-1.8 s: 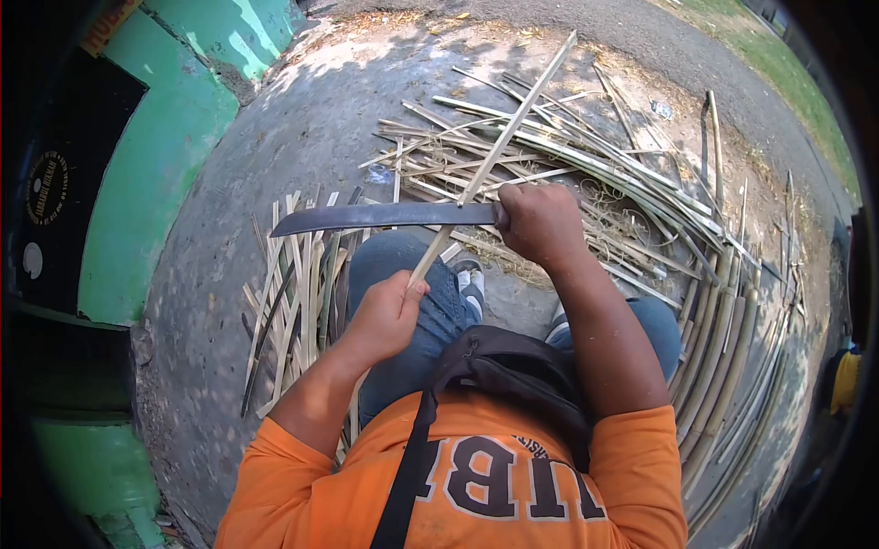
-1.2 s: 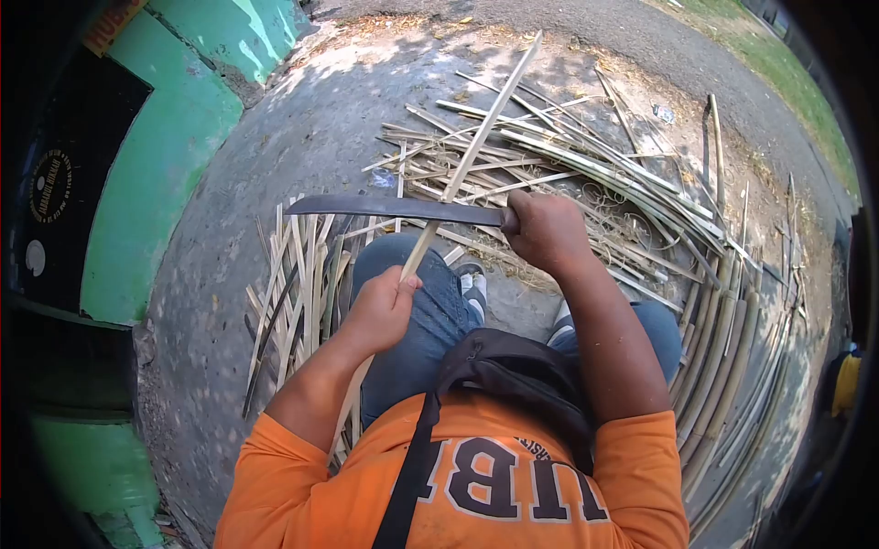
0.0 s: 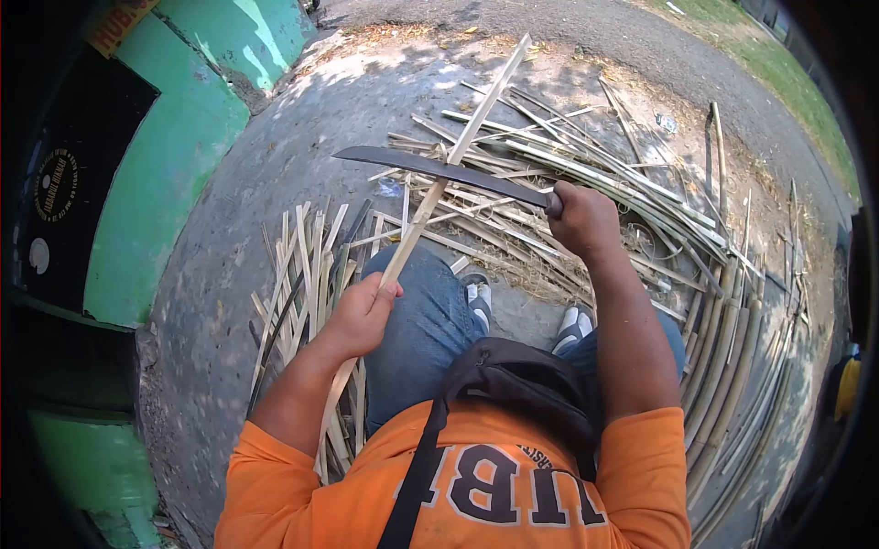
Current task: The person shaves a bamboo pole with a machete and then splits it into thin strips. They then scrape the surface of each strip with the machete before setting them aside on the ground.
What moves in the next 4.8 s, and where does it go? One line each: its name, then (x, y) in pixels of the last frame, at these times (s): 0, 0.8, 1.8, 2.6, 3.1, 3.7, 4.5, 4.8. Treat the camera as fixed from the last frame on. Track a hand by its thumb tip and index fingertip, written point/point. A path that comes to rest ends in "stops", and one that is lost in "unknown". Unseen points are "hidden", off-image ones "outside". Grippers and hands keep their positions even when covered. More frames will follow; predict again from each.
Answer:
machete: (456, 173) (406, 238) (432, 209) (430, 208) (414, 218) (405, 249) (485, 142) (414, 256)
pale shaved bamboo strip: (415, 231) (447, 249) (454, 247) (455, 244) (435, 243) (449, 244) (444, 244) (452, 239)
left hand: (391, 285)/(396, 295) (419, 304)/(421, 311) (416, 320)/(416, 328) (411, 323)/(413, 329) (398, 327)/(399, 335) (404, 332)/(405, 340) (390, 344)/(390, 351) (394, 338)/(396, 344)
right hand: (550, 198)/(558, 202) (504, 236)/(513, 236) (532, 216)/(540, 218) (525, 227)/(535, 227) (514, 232)/(520, 230) (515, 236)/(517, 231) (562, 197)/(566, 200) (516, 231)/(524, 228)

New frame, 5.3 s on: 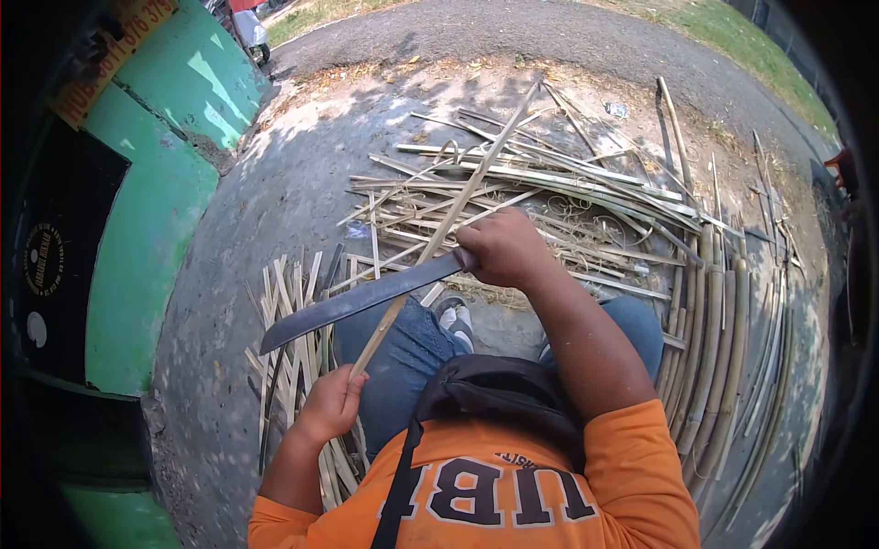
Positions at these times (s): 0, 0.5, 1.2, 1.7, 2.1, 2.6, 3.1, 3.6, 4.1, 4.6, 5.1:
machete: (374, 292) (428, 121) (397, 170) (397, 156) (412, 164) (556, 101) (466, 162) (538, 140) (555, 224) (561, 276) (577, 275)
pale shaved bamboo strip: (416, 270) (378, 267) (391, 268) (385, 269) (374, 269) (294, 361) (313, 379) (313, 379) hidden hidden hidden
left hand: (359, 376)/(361, 377) (337, 381)/(340, 383) (351, 372)/(351, 373) (357, 365)/(357, 368) (353, 355)/(364, 362) (285, 404)/(285, 407) (304, 455)/(289, 455) (317, 441)/(305, 436) (307, 300)/(300, 291) (361, 218)/(355, 203) (377, 229)/(372, 216)
right hand: (470, 246)/(478, 243) (509, 193)/(512, 196) (491, 211)/(497, 213) (490, 211)/(495, 216) (501, 208)/(507, 207) (546, 176)/(555, 180) (513, 224)/(528, 229) (597, 201)/(613, 201) (619, 333)/(627, 332) (600, 310)/(603, 303) (615, 308)/(618, 303)

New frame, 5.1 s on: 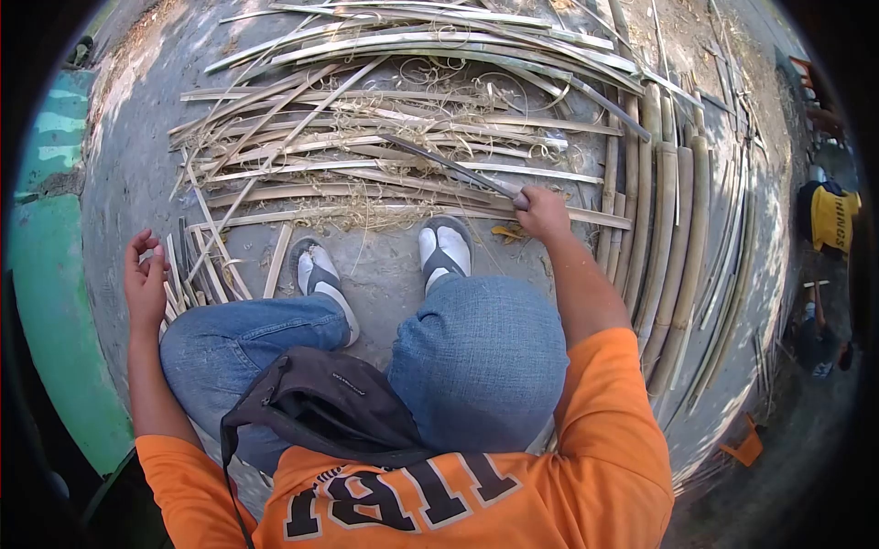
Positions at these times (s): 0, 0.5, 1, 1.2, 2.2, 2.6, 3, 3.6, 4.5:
machete: (457, 167) (501, 167) (487, 174) (452, 196) (418, 178) (395, 208) (406, 196) (411, 201) (408, 191)
dark-skinned bamboo strip: (450, 191) (450, 178) (431, 167) stops
left hand: (157, 247)/(150, 230) (164, 250)/(158, 230) (164, 253)/(159, 235) (168, 252)/(163, 234) (172, 255)/(166, 237) (174, 259)/(167, 237) (172, 256)/(170, 243) (175, 256)/(166, 236) (176, 256)/(168, 236)
right hand: (521, 208)/(525, 200) (570, 202)/(577, 196) (529, 235)/(539, 232) (510, 243)/(513, 234) (489, 211)/(491, 202) (471, 232)/(479, 226) (472, 233)/(476, 227) (475, 229)/(478, 217) (475, 210)/(483, 205)

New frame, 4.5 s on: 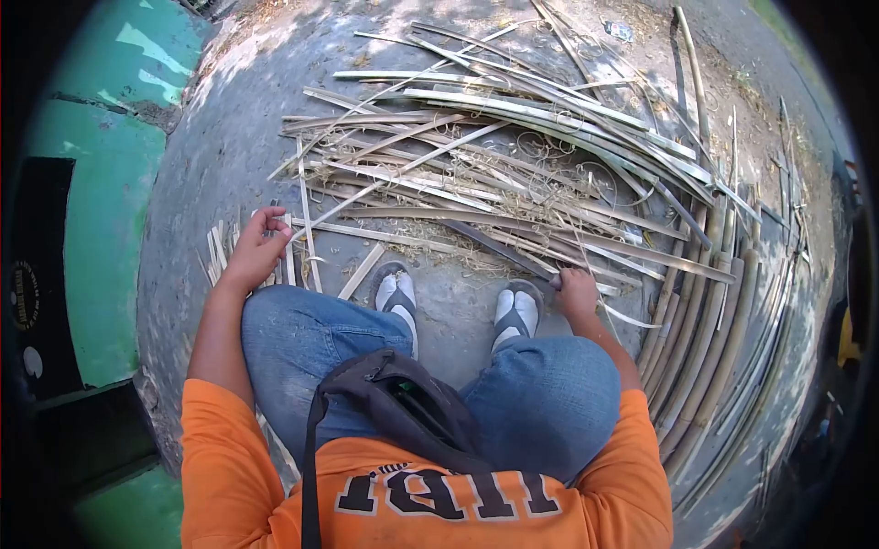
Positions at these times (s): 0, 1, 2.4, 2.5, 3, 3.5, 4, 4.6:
machete: (501, 250) (607, 227) (706, 187) (664, 162) (161, 258) (233, 9) (137, 77) outside
dark-skinned bamboo strip: (529, 226) (532, 217) (302, 167) (287, 156) (252, 149) (371, 137) (374, 146) (315, 160)
left hand: (289, 232)/(283, 211) (287, 248)/(282, 221) (214, 253)/(221, 282) (205, 266)/(217, 292) (187, 311)/(214, 322) (245, 340)/(262, 342) (244, 355)/(257, 355) (222, 363)/(249, 382)
right hand: (554, 282)/(561, 279) (741, 270)/(745, 266) (799, 365)/(816, 360) (767, 353)/(789, 353) (281, 318)/(320, 296) (295, 240)/(354, 218) (299, 255)/(347, 249) (437, 138)/(466, 126)

